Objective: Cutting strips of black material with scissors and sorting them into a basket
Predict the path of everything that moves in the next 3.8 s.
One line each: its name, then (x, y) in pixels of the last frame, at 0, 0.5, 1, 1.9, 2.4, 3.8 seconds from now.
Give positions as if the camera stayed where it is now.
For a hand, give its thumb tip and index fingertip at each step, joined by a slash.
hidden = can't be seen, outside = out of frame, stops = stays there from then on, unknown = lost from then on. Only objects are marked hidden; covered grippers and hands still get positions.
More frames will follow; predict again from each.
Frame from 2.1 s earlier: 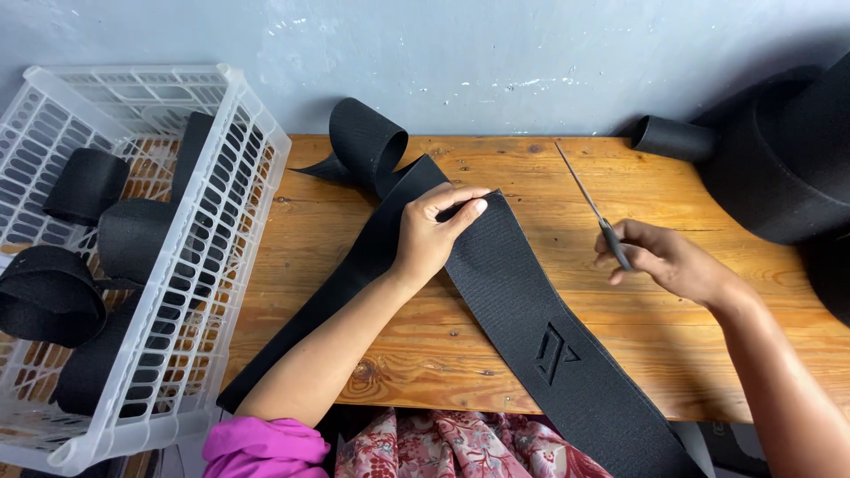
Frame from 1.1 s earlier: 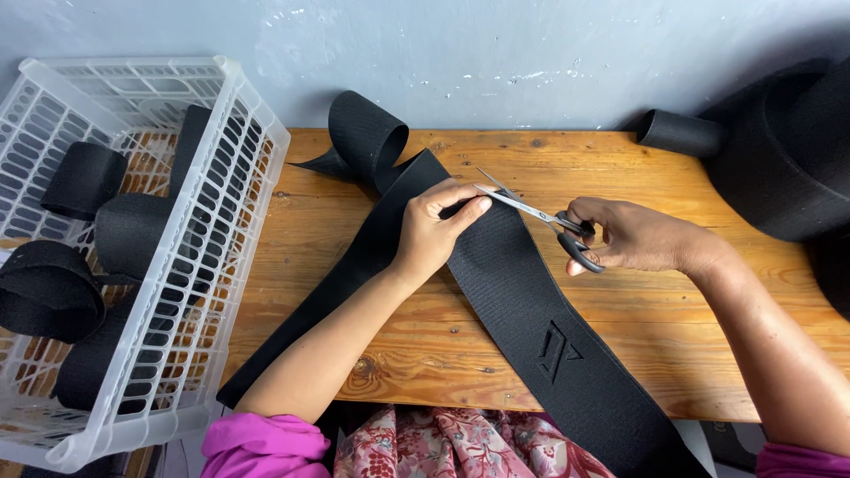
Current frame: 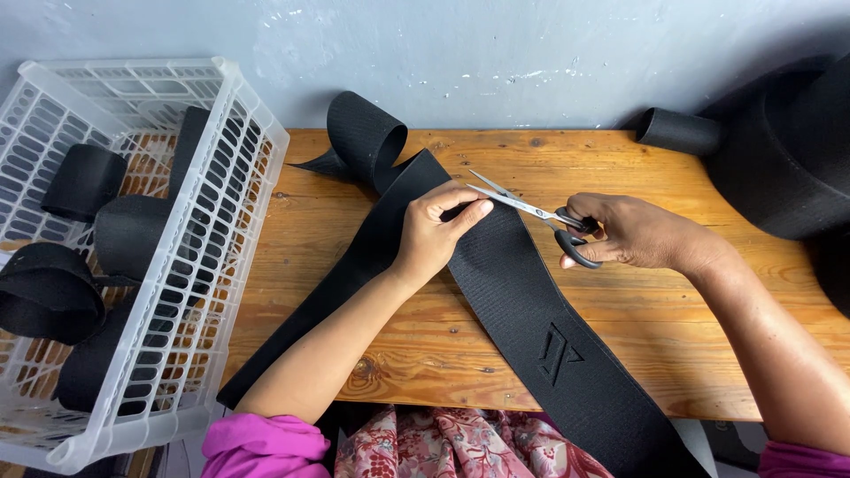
left hand: (489, 206)/(491, 204) (488, 206)/(451, 196) (494, 209)/(432, 136) (495, 213)/(490, 211) stops
right hand: (564, 266)/(580, 242) (571, 266)/(587, 242) (580, 264)/(592, 245) (586, 265)/(596, 242) (585, 263)/(592, 244) (584, 256)/(602, 245)

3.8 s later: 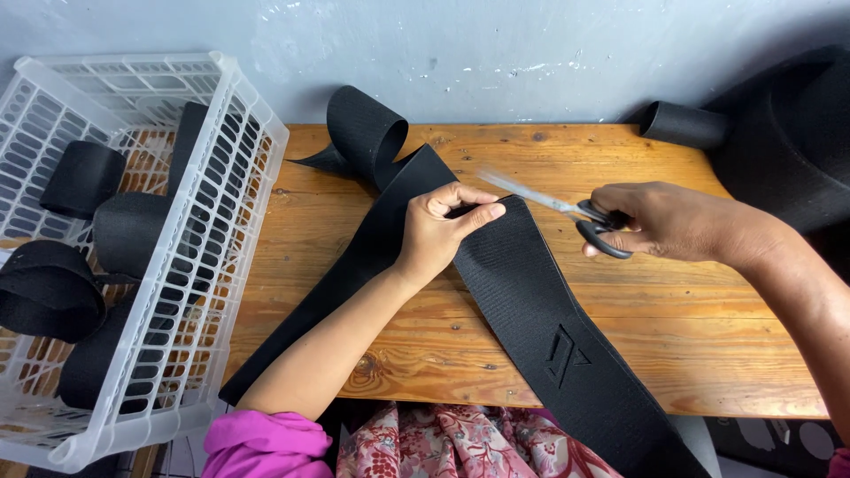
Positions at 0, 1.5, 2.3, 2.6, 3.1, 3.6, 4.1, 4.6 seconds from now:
black-handled scissors: (564, 208) (570, 235) stops
layered black strip with logo cutout: (563, 352) (583, 331) (569, 332) (588, 325) (587, 279) (533, 320) (507, 334) (540, 314)
long curled black offcut: (380, 222) (380, 222) (380, 222) (382, 227) (367, 205) (375, 205) stops
left hand: (500, 210)/(494, 205) (496, 197)/(485, 170) (490, 201)/(453, 179) (495, 215)/(481, 180) (489, 209)/(499, 176) (454, 163)/(486, 165) (478, 200)/(482, 193) (462, 174)/(492, 171)
right hand: (589, 251)/(607, 239) (533, 165)/(537, 161) (482, 191)/(482, 174) (501, 157)/(512, 157) (577, 82)/(584, 79) (461, 158)/(464, 162) (446, 170)/(439, 171) (466, 157)/(475, 158)

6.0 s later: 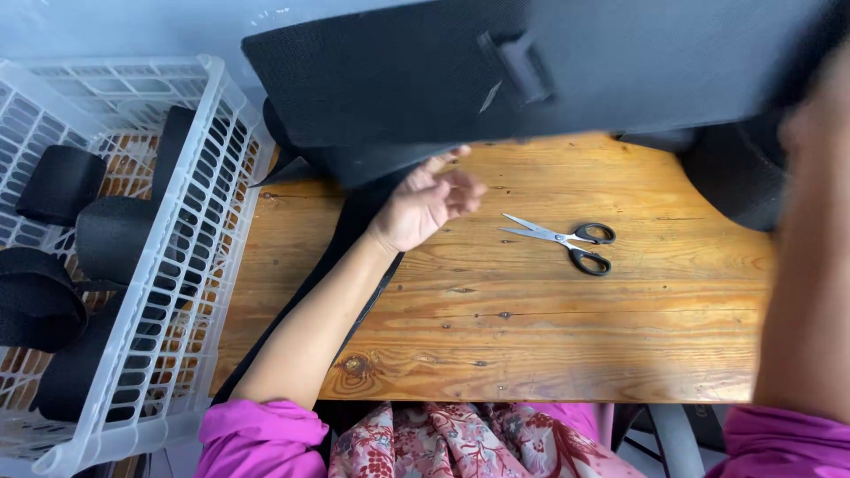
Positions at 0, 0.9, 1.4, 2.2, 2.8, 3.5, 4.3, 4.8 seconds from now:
layered black strip with logo cutout: (521, 72) (394, 124) (348, 149) (346, 140) (344, 138) (346, 131) stops
left hand: (446, 188)/(459, 168) (424, 200)/(427, 188) (468, 192)/(469, 192) (488, 206)/(483, 199) (496, 214)/(495, 211) (503, 216)/(507, 225) (491, 206)/(484, 201) (492, 201)/(491, 203)
right hand: outside (578, 153)/(576, 162) (534, 167)/(531, 177) (519, 188)/(515, 193) (512, 191)/(511, 183) stops

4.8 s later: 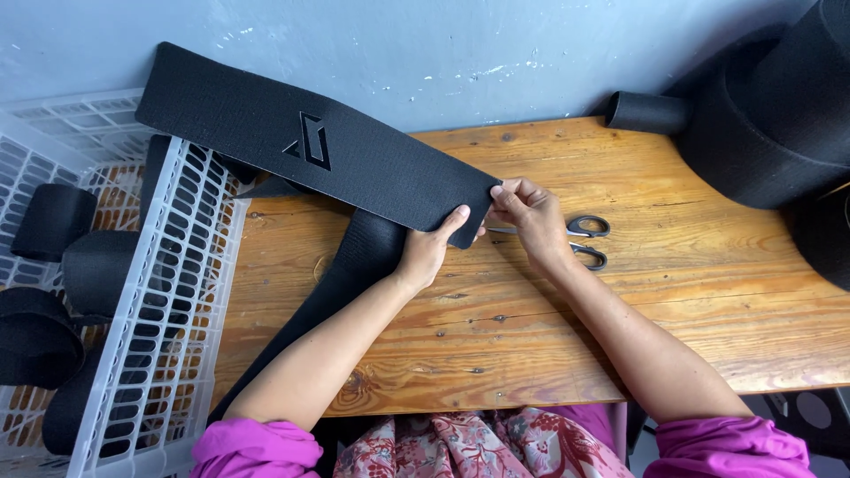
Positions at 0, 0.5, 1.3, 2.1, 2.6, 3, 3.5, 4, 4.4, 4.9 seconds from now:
layered black strip with logo cutout: (315, 142) (310, 144) (305, 144) (321, 175) (299, 234) stops
left hand: (473, 205)/(473, 206) (471, 201)/(475, 209) (462, 202)/(470, 212) (474, 205)/(483, 184) (466, 202)/(475, 196) (464, 201)/(469, 200) stops
right hand: (494, 190)/(490, 190) (496, 186)/(493, 187) (504, 180)/(501, 173) (509, 179)/(509, 178) (482, 207)/(481, 202) (474, 242)/(481, 242) (472, 243)/(476, 245) (466, 246)/(473, 247) stops

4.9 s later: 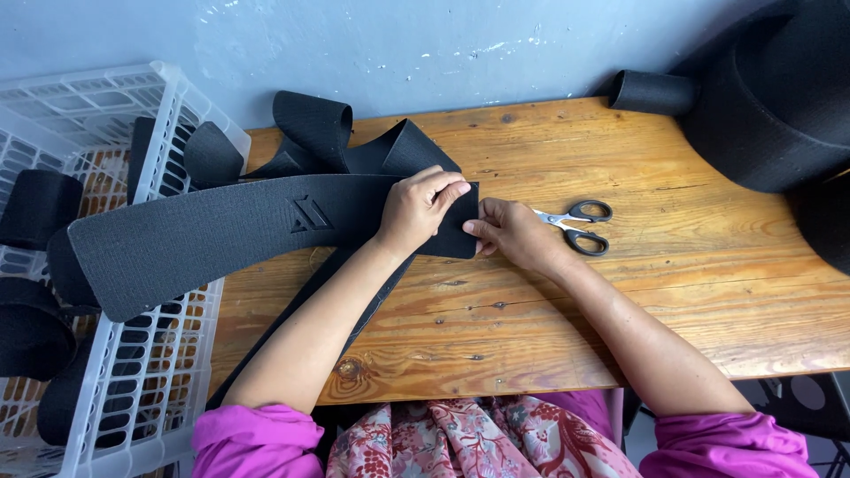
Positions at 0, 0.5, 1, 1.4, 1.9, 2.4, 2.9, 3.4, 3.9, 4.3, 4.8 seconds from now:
right hand: (464, 228)/(474, 234) (465, 231)/(474, 235) (466, 234)/(471, 235) (476, 191)/(486, 173) (497, 175)/(501, 173) (505, 176)/(507, 179) (689, 425)/(699, 436) (488, 264)/(483, 241) (468, 242)/(473, 245) stops

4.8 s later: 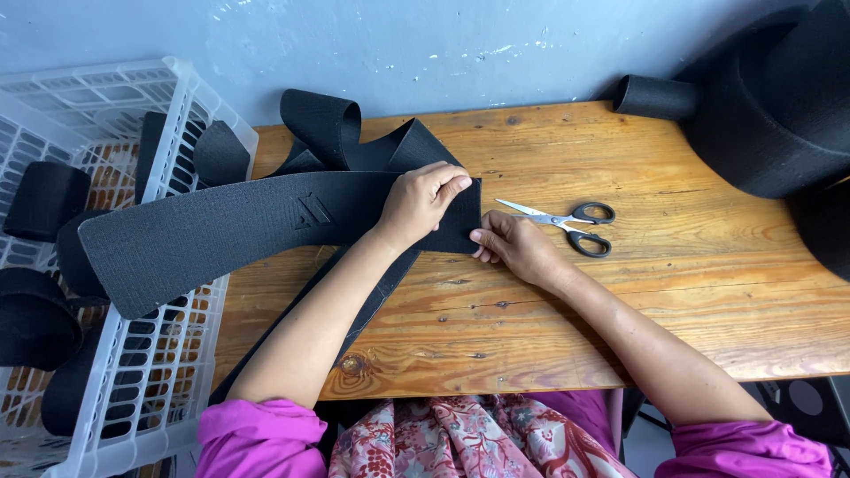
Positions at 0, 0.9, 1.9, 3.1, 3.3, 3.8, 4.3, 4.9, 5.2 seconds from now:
black-handled scissors: (559, 220) (559, 220) (559, 220) (567, 175) (533, 201) (518, 219) stops
left hand: (465, 176)/(470, 181) (468, 180)/(473, 181) (472, 193)/(476, 184) stops
right hand: (472, 236)/(479, 247) (474, 237)/(480, 250) (475, 242)/(481, 252) (560, 207)/(555, 194) (533, 232)/(530, 224) (518, 262)/(535, 238) (512, 261)/(530, 232) stops

